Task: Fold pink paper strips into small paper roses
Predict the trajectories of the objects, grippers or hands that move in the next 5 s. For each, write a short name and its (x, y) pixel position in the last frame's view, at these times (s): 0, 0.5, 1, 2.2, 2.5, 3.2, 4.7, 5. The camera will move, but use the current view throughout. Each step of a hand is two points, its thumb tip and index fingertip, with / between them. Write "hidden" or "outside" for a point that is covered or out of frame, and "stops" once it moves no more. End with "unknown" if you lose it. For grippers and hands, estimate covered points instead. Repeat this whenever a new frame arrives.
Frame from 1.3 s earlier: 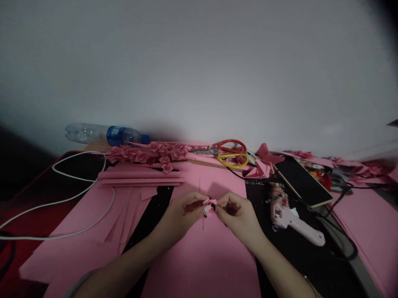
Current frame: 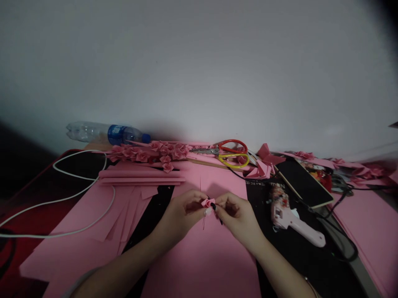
left hand: (212, 210)/(211, 204) (212, 209)/(210, 206) (212, 209)/(210, 206) (211, 210)/(211, 208) (210, 208)/(210, 205) (206, 202)/(206, 198) (215, 215)/(209, 211) (214, 214)/(210, 209)
right hand: (215, 206)/(214, 208) (215, 205)/(214, 208) (215, 206)/(214, 208) (214, 207)/(214, 210) (216, 207)/(211, 207) (223, 197)/(220, 203) (217, 205)/(214, 210) (225, 198)/(226, 209)

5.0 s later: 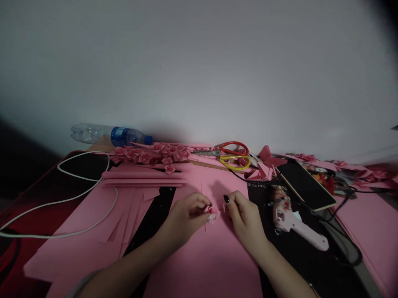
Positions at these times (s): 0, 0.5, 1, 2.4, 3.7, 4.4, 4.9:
small pink paper rose: (212, 212) (203, 197) (204, 197) (210, 205) (205, 193) (201, 190) (200, 192)
left hand: (215, 216)/(212, 211) (206, 199)/(200, 191) (207, 198)/(201, 192) (212, 213)/(211, 202) (199, 188)/(199, 185) (203, 192)/(197, 184) (203, 188)/(196, 183)
right hand: (227, 200)/(228, 211) (237, 192)/(240, 207) (239, 191)/(240, 172) (219, 208)/(218, 208) (227, 200)/(225, 201) (223, 202)/(221, 192) (214, 210)/(209, 205)

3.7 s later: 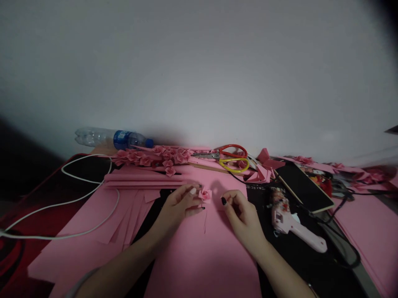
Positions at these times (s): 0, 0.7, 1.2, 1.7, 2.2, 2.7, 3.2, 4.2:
small pink paper rose: (205, 195) (200, 193) (200, 195) (199, 194) (196, 194) (156, 166) (158, 170) (158, 170)
folded pink paper piece: (217, 185) (217, 185) (217, 185) (217, 185) (217, 185) (217, 185) (217, 185) (209, 199)
left hand: (199, 190)/(199, 187) (203, 194)/(197, 186) (203, 190)/(196, 185) (203, 189)/(198, 185) (199, 188)/(193, 183) (160, 163)/(157, 155) (138, 155)/(141, 147) (205, 206)/(208, 207)
right hand: (226, 202)/(224, 202) (222, 204)/(220, 194) (214, 212)/(209, 207) (241, 193)/(241, 197) (259, 271)/(252, 263) (250, 279)/(247, 269) (243, 259)/(250, 271) (221, 225)/(209, 219)

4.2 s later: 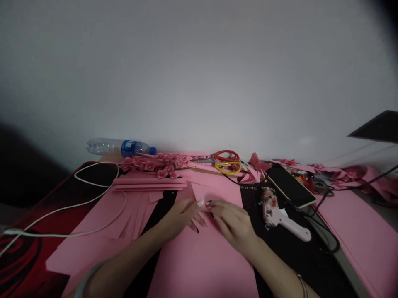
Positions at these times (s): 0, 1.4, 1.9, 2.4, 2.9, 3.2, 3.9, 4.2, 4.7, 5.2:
folded pink paper piece: (207, 199) (203, 201) (200, 199) (205, 195) (220, 193) (215, 197) (208, 198) (208, 196) (207, 201) (206, 202)
left hand: (203, 200)/(206, 203) (196, 190)/(205, 190) unknown
right hand: (217, 216)/(206, 211) (223, 207)/(213, 187) (217, 214)/(204, 192) (222, 206)/(211, 188) (228, 190)/(222, 192) (224, 196)/(217, 184) (220, 209)/(207, 196) (226, 207)/(214, 194) (220, 211)/(206, 199) (220, 214)/(206, 203)

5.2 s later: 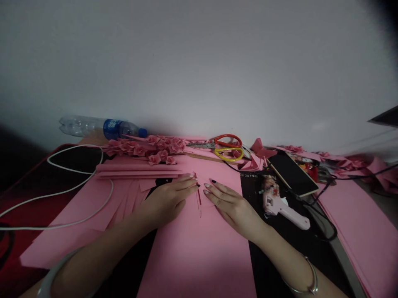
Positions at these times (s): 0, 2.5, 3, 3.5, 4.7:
right hand: (218, 204)/(203, 192) (215, 209)/(200, 199) stops

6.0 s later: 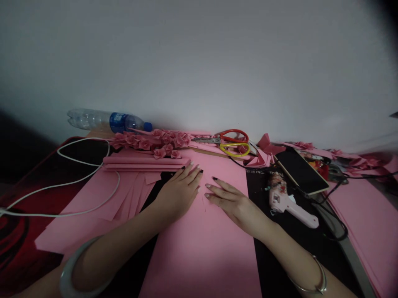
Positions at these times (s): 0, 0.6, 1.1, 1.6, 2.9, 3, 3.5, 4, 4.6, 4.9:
left hand: (199, 187)/(203, 174) (198, 187)/(204, 174) (198, 187)/(203, 174) (197, 188)/(201, 176) (190, 182)/(198, 169) (190, 182)/(198, 169) (198, 186)/(203, 173) (197, 187)/(204, 174) (201, 189)/(207, 175) (202, 189)/(207, 175)
right hand: (220, 204)/(205, 196) (221, 203)/(205, 196) (220, 204)/(204, 196) (220, 204)/(205, 195) (220, 203)/(204, 194) (220, 203)/(204, 194) (220, 204)/(205, 194) (220, 204)/(204, 194) (220, 206)/(203, 194) (217, 205)/(207, 185)

